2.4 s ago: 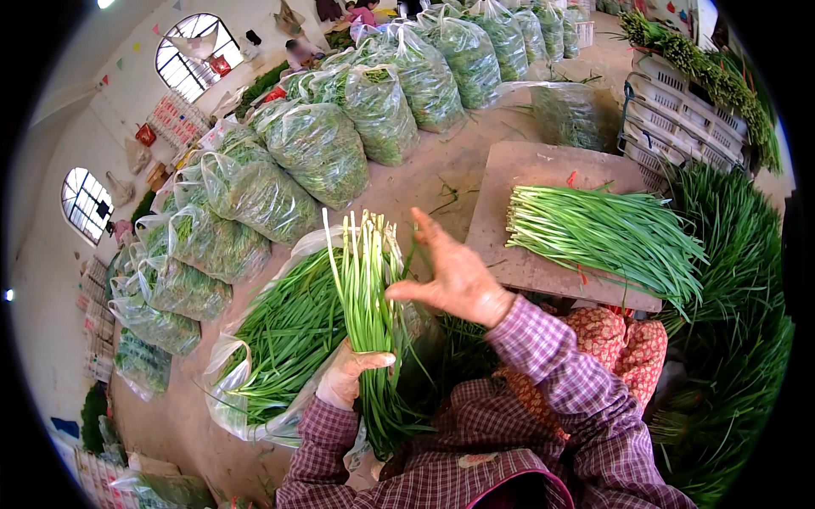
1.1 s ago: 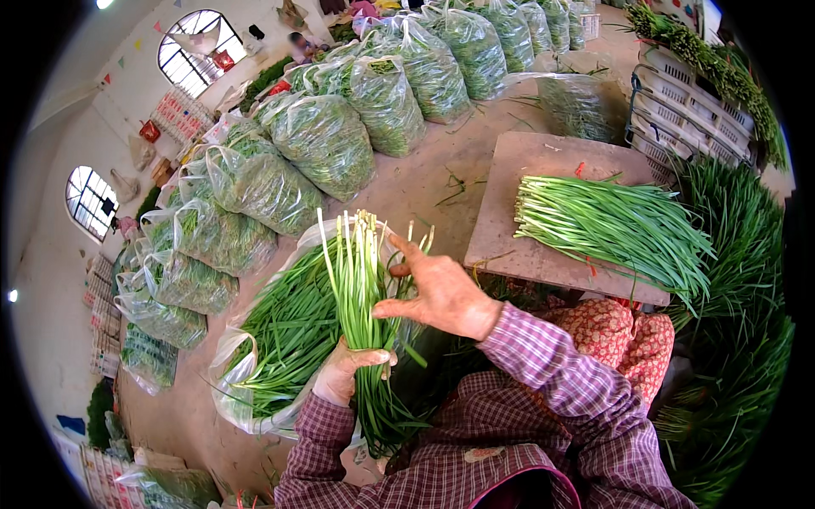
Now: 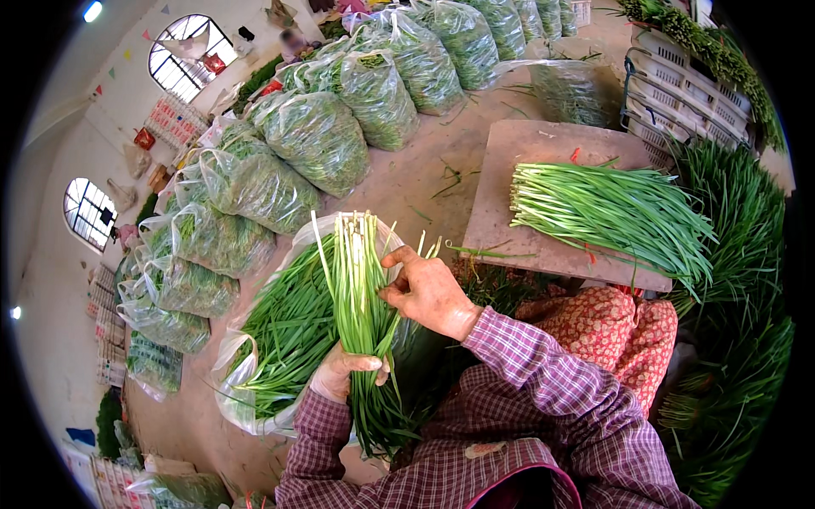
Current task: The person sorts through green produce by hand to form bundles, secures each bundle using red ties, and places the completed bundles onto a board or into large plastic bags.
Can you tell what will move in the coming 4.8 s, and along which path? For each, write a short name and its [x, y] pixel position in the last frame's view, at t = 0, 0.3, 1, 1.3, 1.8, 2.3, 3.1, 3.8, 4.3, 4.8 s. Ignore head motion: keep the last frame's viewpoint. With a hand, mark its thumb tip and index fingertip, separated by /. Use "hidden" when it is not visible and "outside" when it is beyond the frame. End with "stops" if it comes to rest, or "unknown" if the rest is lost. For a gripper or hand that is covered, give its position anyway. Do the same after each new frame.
handful of garlic chives: [364, 321] [358, 324] [362, 323] [363, 323] [354, 322] [358, 327] [366, 311] [451, 281] [486, 238] [448, 325]
left hand: [377, 364]/[386, 344] [370, 368]/[381, 328] [372, 367]/[386, 345] [369, 366]/[385, 349] [361, 365]/[376, 347] [365, 377]/[386, 347] [388, 349]/[391, 326] [449, 317]/[436, 284] [394, 408]/[392, 355] [436, 306]/[425, 230]
right hand: [387, 291]/[392, 269] [436, 220]/[435, 219] [383, 292]/[385, 280] [395, 294]/[397, 289] [465, 296]/[471, 279] [430, 290]/[420, 283] [436, 319]/[439, 262] [432, 224]/[439, 183] [472, 124]/[465, 99] [391, 263]/[387, 221]

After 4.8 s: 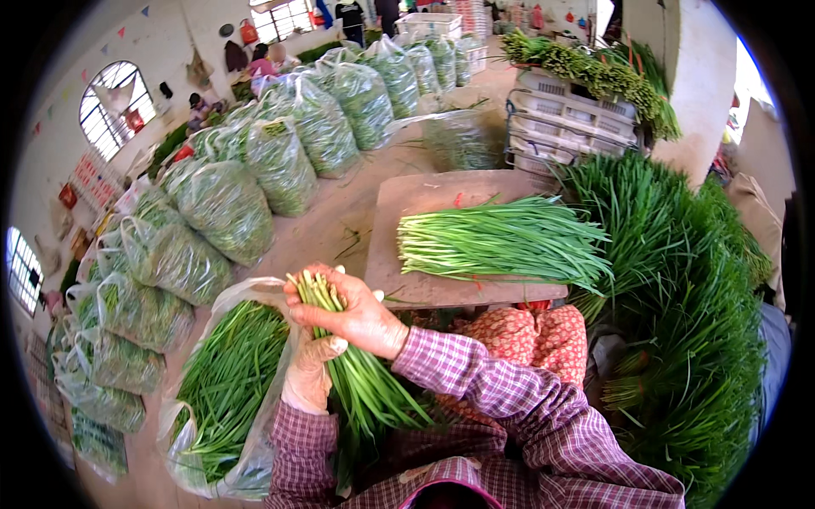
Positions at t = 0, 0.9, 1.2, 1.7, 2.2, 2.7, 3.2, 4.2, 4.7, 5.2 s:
handful of garlic chives: [353, 363] [376, 394] [350, 370] [366, 169] [466, 219] [454, 227] hidden hidden hidden hidden
single chive stalk: hidden hidden hidden hidden hidden hidden hidden [284, 153] [472, 91] hidden
left hand: [337, 346]/[322, 285] [346, 372]/[366, 341] [318, 310]/[309, 295] [129, 123]/[213, 29] [402, 196]/[408, 185] [369, 212]/[382, 206] [388, 252]/[384, 240] [213, 139]/[210, 137] [422, 96]/[424, 93] [409, 214]/[408, 214]
right hand: [294, 315]/[288, 280] [301, 363]/[307, 342] [285, 338]/[271, 237] [365, 207]/[385, 102] [486, 236]/[476, 199] [479, 246]/[470, 205] [470, 250]/[468, 207] [464, 249]/[466, 208] stops

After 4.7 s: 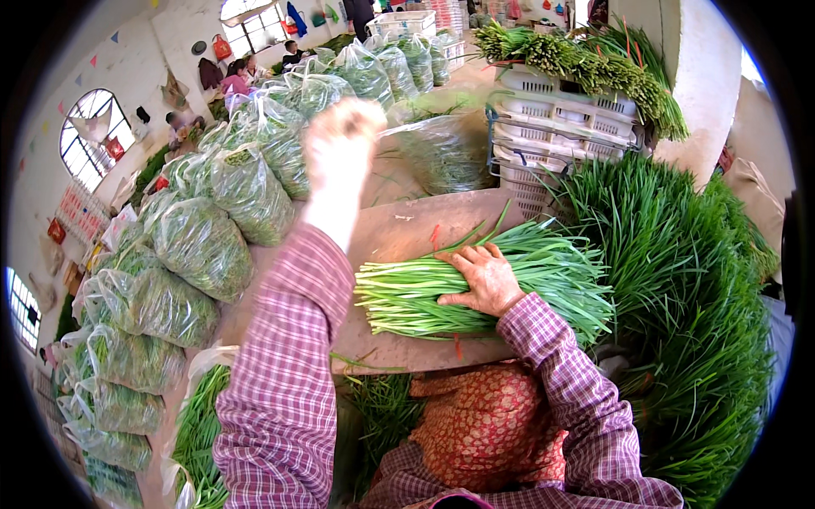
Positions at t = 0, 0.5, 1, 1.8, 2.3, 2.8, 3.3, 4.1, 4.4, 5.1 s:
large bundle of garlic chives: [476, 285] [476, 285] [476, 285] [476, 285] [491, 278] [492, 280] [490, 282] [493, 285] [490, 285] [499, 290]
red tie: [457, 345] [457, 345] [457, 345] [457, 345] [457, 345] [453, 326] [449, 305] [448, 307] [442, 308] [455, 316]
left hand: [376, 126]/[377, 123] [380, 261]/[379, 261] [399, 268]/[381, 226] [432, 342]/[438, 258] [429, 318]/[430, 250] [431, 323]/[434, 252] [434, 322]/[433, 262] [420, 244]/[413, 244] [441, 256]/[423, 250] [443, 268]/[438, 262]
right hand: [445, 301]/[446, 254] [445, 298]/[444, 253] [448, 305]/[447, 255] [452, 314]/[448, 253] [475, 339]/[470, 329] [451, 315]/[452, 312] [446, 287]/[452, 284] [445, 282]/[447, 276] [447, 283]/[451, 277] [456, 302]/[458, 296]

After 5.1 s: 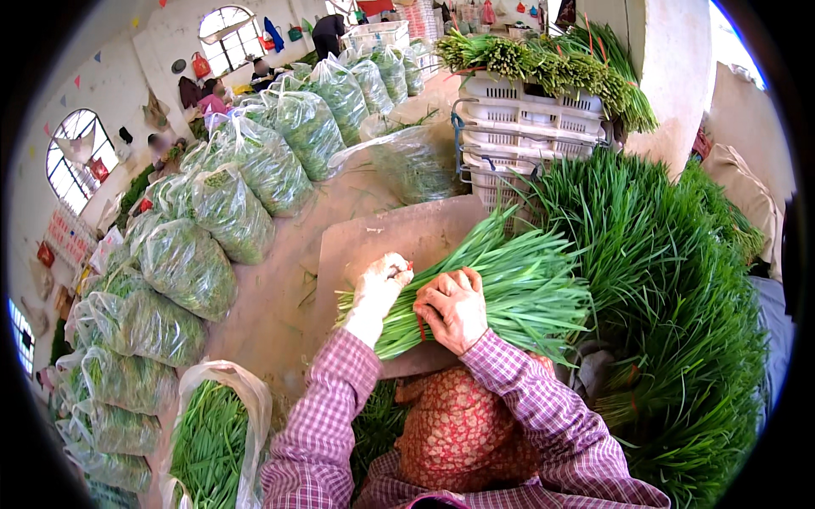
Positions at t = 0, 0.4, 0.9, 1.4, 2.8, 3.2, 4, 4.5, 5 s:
large bundle of garlic chives: [469, 295] [470, 308] [469, 310] [468, 312] [471, 315] [483, 307] [456, 300] [475, 287] [478, 289]
red tie: [420, 323] [432, 336] [432, 338] [432, 340] hidden [436, 327] [414, 317] [402, 297] [393, 277]
left hand: [409, 277]/[404, 272] [421, 309]/[419, 301] [420, 316]/[420, 311] [418, 320]/[419, 312] [434, 352]/[422, 318] [432, 364]/[407, 296] [405, 294]/[398, 287] [405, 297]/[400, 295] [398, 300]/[391, 288]
right hand: [419, 310]/[421, 304] [430, 327]/[438, 323] [429, 325]/[438, 323] [430, 326]/[440, 325] [426, 332]/[428, 325] [417, 303]/[420, 300] [401, 276]/[406, 278] [403, 260]/[407, 261] [398, 280]/[403, 276]

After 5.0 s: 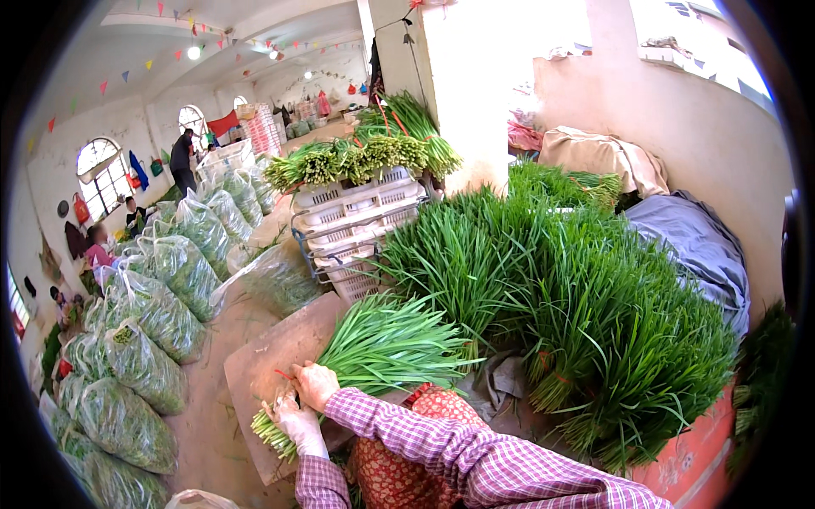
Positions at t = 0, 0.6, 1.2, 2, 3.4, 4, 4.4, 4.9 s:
large bundle of garlic chives: [359, 363] [326, 377] [217, 377] [241, 345] [347, 346] [361, 356] stops
red tie: [288, 379] [320, 384] [259, 418] [297, 370] [299, 345] [329, 372] [323, 380] [326, 379]
left hand: [302, 396]/[293, 389] [269, 471]/[300, 459] [187, 394]/[218, 364] [269, 409]/[264, 392] [325, 417]/[286, 355] [336, 411]/[301, 364] [334, 416]/[302, 372] [345, 406]/[309, 373]
right hand: [294, 381]/[297, 376] [299, 349]/[298, 352] [272, 384]/[273, 389] [294, 363]/[293, 365] [306, 345]/[308, 347] [312, 337]/[310, 339] [299, 355]/[300, 358] [304, 348]/[305, 349]

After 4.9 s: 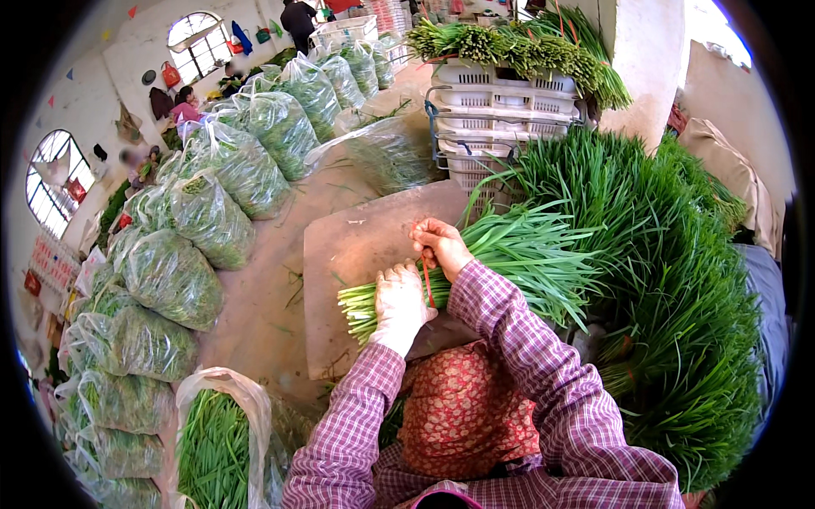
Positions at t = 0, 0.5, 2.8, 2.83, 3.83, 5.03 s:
large bundle of garlic chives: [471, 270] [474, 270] [672, 416] [673, 418] [658, 470] [658, 470]
red tie: [427, 277] [429, 280] [623, 441] [627, 444] hidden hidden
left hand: [432, 312]/[406, 264] [433, 308]/[411, 270] [669, 446]/[684, 417] [671, 449]/[686, 422] [656, 423]/[665, 402] [419, 297]/[434, 275]
right hand: [414, 234]/[414, 236] [406, 235]/[406, 237] [654, 453]/[664, 449] [655, 461]/[667, 458] unknown

